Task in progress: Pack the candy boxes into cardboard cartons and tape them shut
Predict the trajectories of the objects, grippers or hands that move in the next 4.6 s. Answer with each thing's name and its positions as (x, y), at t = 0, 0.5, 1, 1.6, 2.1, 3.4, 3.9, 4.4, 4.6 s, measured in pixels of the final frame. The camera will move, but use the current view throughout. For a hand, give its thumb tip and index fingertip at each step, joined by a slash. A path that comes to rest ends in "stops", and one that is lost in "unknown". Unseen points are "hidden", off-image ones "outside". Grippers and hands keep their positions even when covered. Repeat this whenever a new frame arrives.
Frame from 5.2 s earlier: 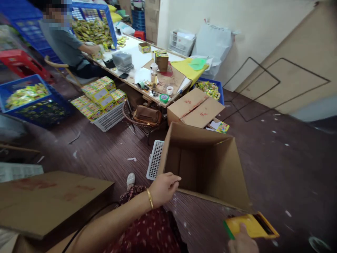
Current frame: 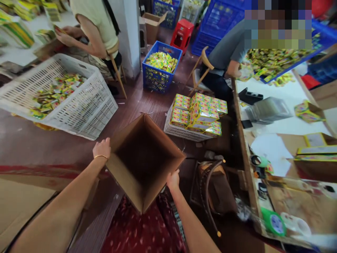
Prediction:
brown cardboard carton: (144, 163) (143, 161) (142, 161) (144, 157) (148, 147) (145, 154) (142, 151) (146, 151) (147, 152)

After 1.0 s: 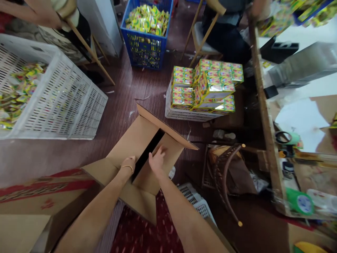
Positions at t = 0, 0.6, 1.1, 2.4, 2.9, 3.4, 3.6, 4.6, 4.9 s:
brown cardboard carton: (143, 162) (144, 159) (147, 145) (146, 151) (142, 148) (147, 148) (148, 148) (148, 146) (149, 144)
left hand: (134, 165)/(135, 160) (115, 170)/(113, 160) (145, 144)/(146, 137) (135, 135)/(132, 128) (130, 133)/(127, 131) (128, 131)/(125, 133) (130, 131)/(126, 130) (156, 155)/(156, 140) (157, 155)/(158, 143)
right hand: (150, 153)/(160, 144) (148, 158)/(140, 147) (166, 131)/(166, 119) (154, 157)/(155, 148) (146, 152)/(148, 142) (166, 158)/(172, 151) (172, 160)/(180, 156) (183, 152)/(186, 148) (182, 145)/(190, 143)

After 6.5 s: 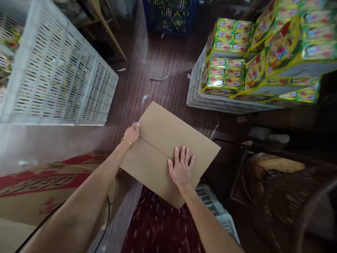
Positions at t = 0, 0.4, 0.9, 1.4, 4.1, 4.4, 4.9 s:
brown cardboard carton: (167, 153) (163, 154) (161, 156) (164, 153) (161, 151) (157, 150) (153, 149)
yellow tape dispenser: hidden hidden hidden hidden hidden (285, 200) (255, 180)
left hand: (136, 122)/(136, 122) (139, 125)/(138, 128) (140, 127)/(139, 129) (116, 123)/(126, 122) (180, 151)/(180, 140) (179, 152)/(180, 141) (178, 154)/(181, 142)
right hand: (170, 159)/(177, 148) (164, 152)/(167, 140) (135, 119)/(136, 114) (155, 157)/(157, 143) unknown

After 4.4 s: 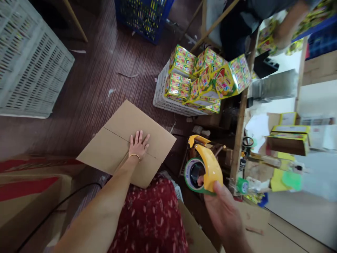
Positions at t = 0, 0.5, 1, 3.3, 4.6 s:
brown cardboard carton: (128, 144) (123, 144) (122, 144) (125, 138) (123, 136)
yellow tape dispenser: (204, 167) (162, 159) (134, 151) (114, 138) (114, 138)
left hand: (147, 144)/(148, 135) (146, 146)/(149, 136) (144, 147)/(147, 139) (95, 115)/(95, 117) (108, 113)/(113, 107)
right hand: (215, 181)/(207, 177) (168, 167)/(166, 164) (134, 167)/(136, 165) (111, 145)/(117, 148) (112, 145)/(116, 147)

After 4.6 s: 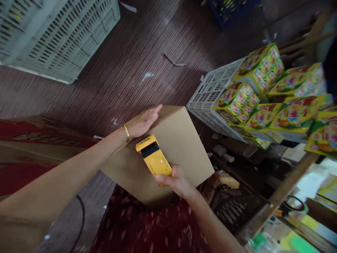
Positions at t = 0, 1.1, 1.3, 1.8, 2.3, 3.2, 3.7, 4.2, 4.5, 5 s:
brown cardboard carton: (161, 153) (176, 162) (183, 162) (179, 162) (187, 165) (170, 155) (176, 161) (171, 157) (174, 160) (176, 157)
yellow tape dispenser: (154, 159) (183, 189) (202, 216) (201, 221) (199, 219) (191, 207) (184, 182) (186, 182) (188, 178) (186, 163)
left hand: (153, 115)/(157, 106) (189, 156)/(190, 140) (190, 156)/(193, 141) (186, 154)/(194, 142) (204, 162)/(194, 145) (181, 152)/(185, 133) (199, 157)/(190, 137) (181, 150)/(188, 135) (182, 151)/(191, 139) (185, 151)/(189, 134)
right hand: (155, 177)/(154, 173) (194, 214)/(191, 208) (208, 234)/(204, 230) (207, 236)/(204, 232) (206, 234)/(202, 230) (194, 219)/(193, 216) (186, 190)/(183, 186) (188, 190)/(186, 185) (186, 182)/(183, 182) (182, 166)/(179, 164)

